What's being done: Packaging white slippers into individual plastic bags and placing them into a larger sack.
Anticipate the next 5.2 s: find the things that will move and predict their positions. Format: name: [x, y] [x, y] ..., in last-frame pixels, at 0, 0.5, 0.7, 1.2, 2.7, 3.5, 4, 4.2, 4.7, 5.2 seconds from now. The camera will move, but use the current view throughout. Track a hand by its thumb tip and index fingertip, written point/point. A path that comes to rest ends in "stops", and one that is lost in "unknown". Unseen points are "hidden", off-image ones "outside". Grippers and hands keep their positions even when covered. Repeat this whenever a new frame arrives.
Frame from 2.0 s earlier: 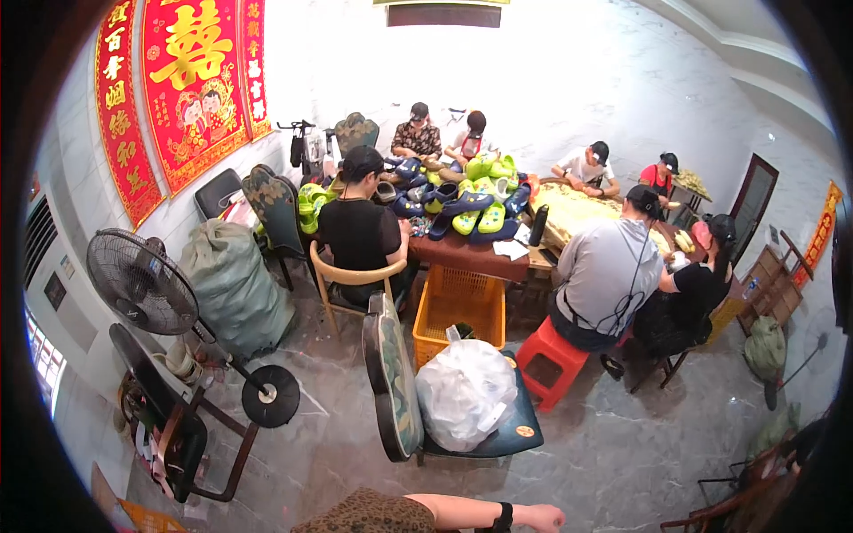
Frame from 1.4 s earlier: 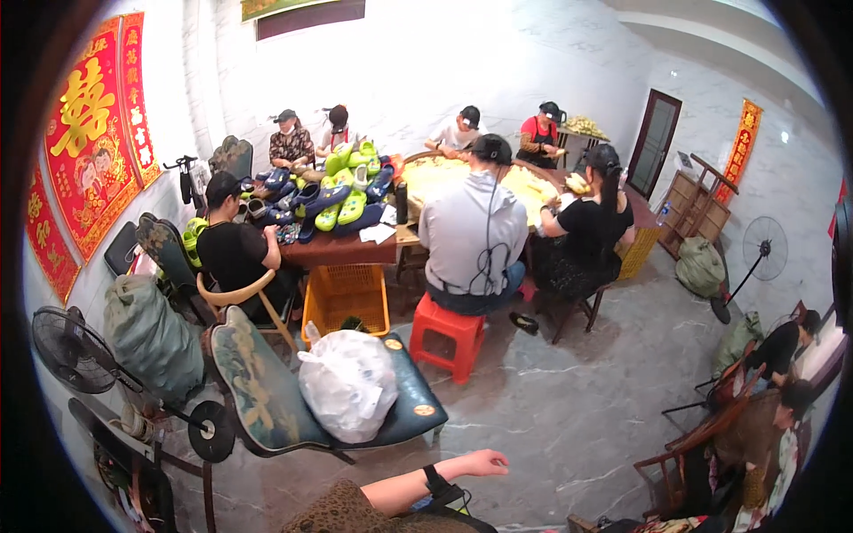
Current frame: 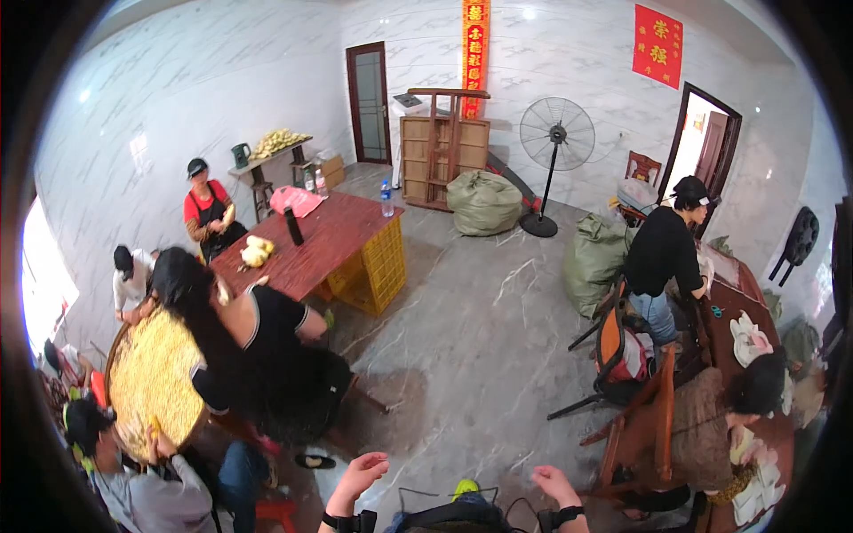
left hand: [388, 464]/[387, 457] [435, 331]/[430, 332] [448, 271]/[444, 273] [473, 200]/[470, 204] [359, 150]/[358, 154] [350, 132]/[350, 133] [360, 130]/[361, 132] [369, 131]/[370, 132] [382, 148]/[382, 150] [384, 162]/[384, 165]
right hand: [531, 477]/[535, 472] [515, 344]/[517, 342] [526, 302]/[527, 302] [518, 231]/[520, 233] [385, 155]/[385, 156] [372, 141]/[374, 143] [375, 145]/[377, 148] [377, 151]/[378, 154] [391, 170]/[394, 172] [393, 172]/[395, 171]

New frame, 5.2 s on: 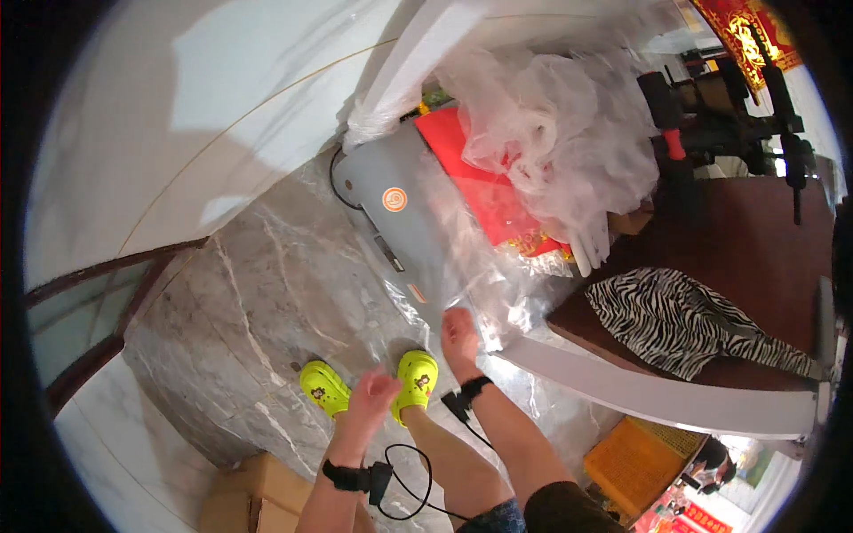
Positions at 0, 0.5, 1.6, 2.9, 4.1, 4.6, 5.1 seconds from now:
loose clear plastic bags: [467, 273] [377, 372] [390, 352] [365, 378] [370, 383] [367, 363] [363, 400]
left hand: [391, 386]/[383, 375] [371, 402]/[368, 393] [375, 395]/[374, 386] [388, 443]/[382, 436] [341, 432]/[352, 423] [368, 440]/[367, 421] [343, 438]/[348, 424]
right hand: [439, 328]/[440, 319] [456, 323]/[477, 292] [531, 289]/[536, 267] [404, 459]/[388, 436] [511, 344]/[501, 337] [386, 415]/[383, 386] [503, 302]/[500, 297]

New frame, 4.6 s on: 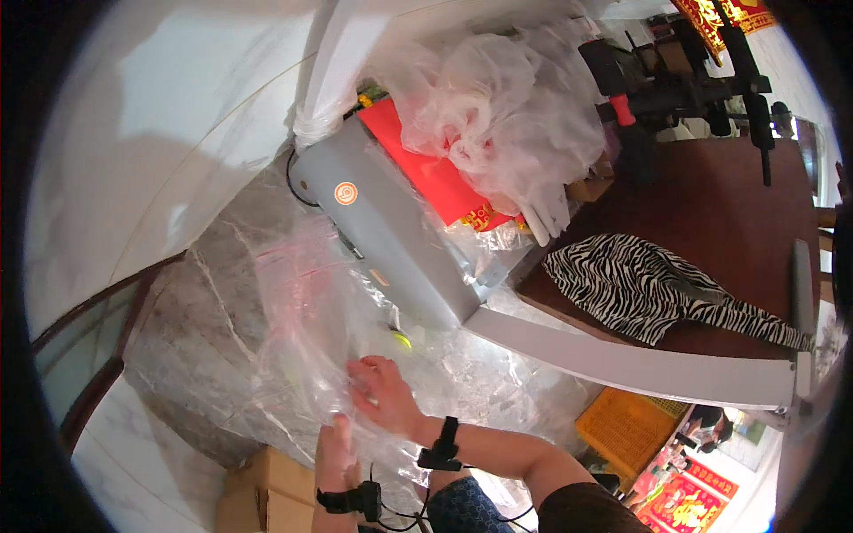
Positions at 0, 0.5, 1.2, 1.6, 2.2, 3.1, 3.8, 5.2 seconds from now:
loose clear plastic bags: [333, 346] [337, 383] [344, 358] [337, 365] [344, 358] [350, 360] [308, 304] [288, 272]
left hand: [345, 418]/[345, 400] [326, 418]/[330, 406] [311, 398]/[325, 390] [304, 399]/[317, 392] [308, 388]/[328, 379] [304, 384]/[324, 381] [264, 334]/[287, 333] [235, 310]/[249, 286]
right hand: [356, 392]/[349, 366] [466, 278]/[464, 273] [510, 225]/[500, 226] [490, 236]/[486, 244] [496, 240]/[497, 241] [495, 256]/[498, 235] [484, 233]/[485, 237] [514, 242]/[486, 232]

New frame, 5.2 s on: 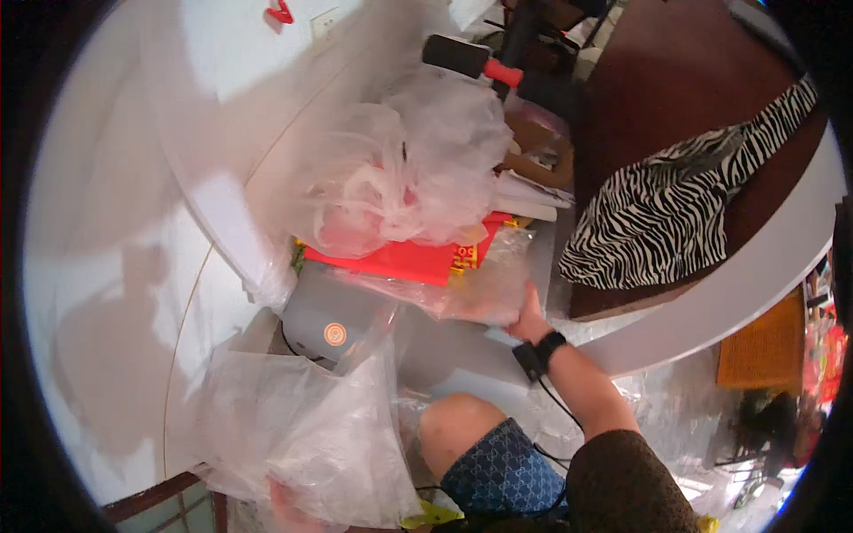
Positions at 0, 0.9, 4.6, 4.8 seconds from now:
loose clear plastic bags: [309, 429] [296, 455] hidden [295, 453]
left hand: [270, 480]/[281, 455] [268, 520]/[267, 498] unknown
right hand: [524, 273]/[493, 284] [414, 265]/[409, 251] [401, 283]/[403, 260] [412, 270]/[421, 253]

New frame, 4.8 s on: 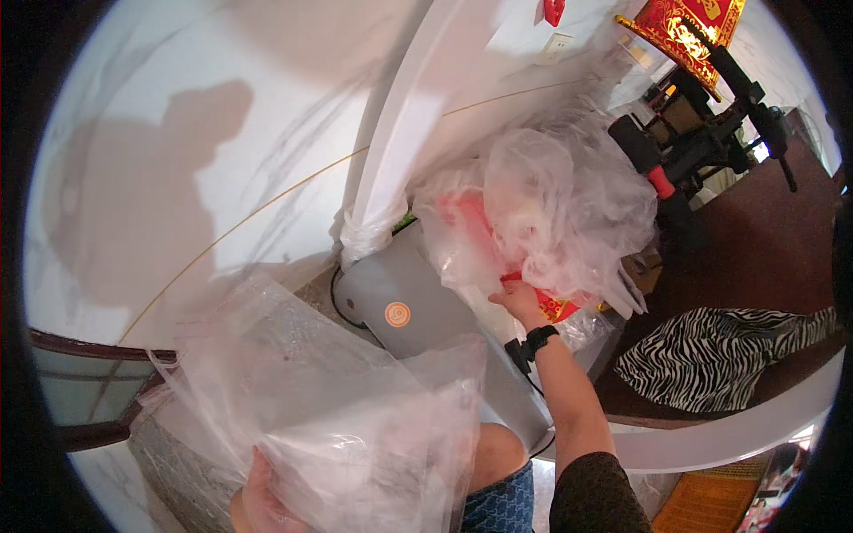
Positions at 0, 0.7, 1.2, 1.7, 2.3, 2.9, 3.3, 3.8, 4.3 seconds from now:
loose clear plastic bags: [333, 413] [332, 415] [325, 419] [316, 405] [324, 401] [311, 419] [351, 503] hidden hidden
flat stack of clear plastic bags: [496, 317] [500, 302] [502, 291] [494, 298] [497, 384] [423, 323] hidden hidden hidden
left hand: [301, 477]/[287, 445] [302, 471]/[283, 442] [307, 480]/[285, 450] [285, 489]/[301, 454] [278, 447]/[303, 436] [320, 474]/[329, 464] outside unknown
right hand: [490, 300]/[503, 290] [478, 292]/[502, 274] [515, 281]/[529, 267] [565, 296]/[578, 276] [538, 423]/[530, 398] [541, 357]/[555, 341] [515, 496]/[530, 468] unknown

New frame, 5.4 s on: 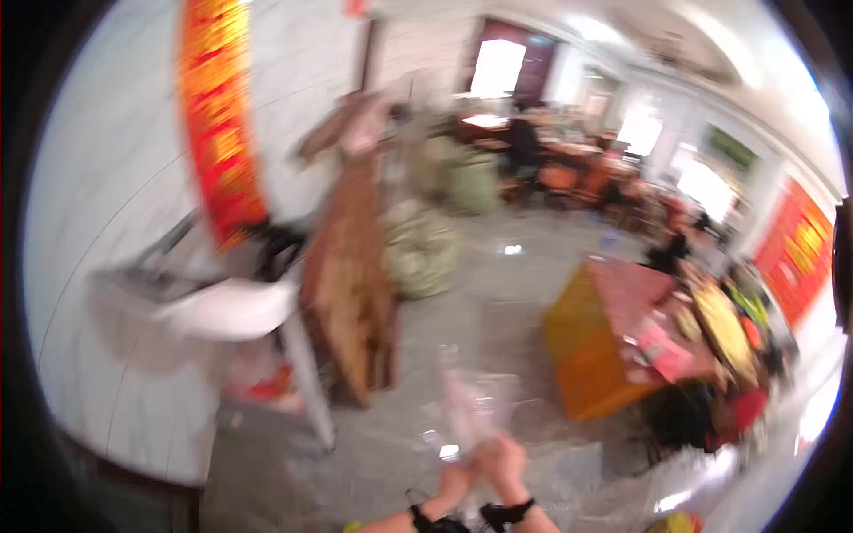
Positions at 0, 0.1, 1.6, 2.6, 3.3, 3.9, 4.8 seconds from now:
loose clear plastic bags: [467, 416] [404, 395] [502, 210] [600, 193] [642, 198] [662, 198] [672, 196]
flat stack of clear plastic bags: [482, 406] [431, 387] [527, 191] [609, 186] [648, 194] [667, 196] [680, 201]
left hand: [486, 466]/[483, 467] [460, 438]/[457, 438] [527, 231]/[524, 231] [600, 199]/[598, 201] [642, 201]/[640, 203] [663, 201]/[661, 203] [673, 197]/[673, 198]
right hand: [494, 446]/[498, 445] [450, 425]/[453, 418] [532, 201]/[533, 202] [607, 190]/[608, 191] [646, 196]/[647, 197] [665, 198]/[666, 199] [682, 201]/[683, 203]

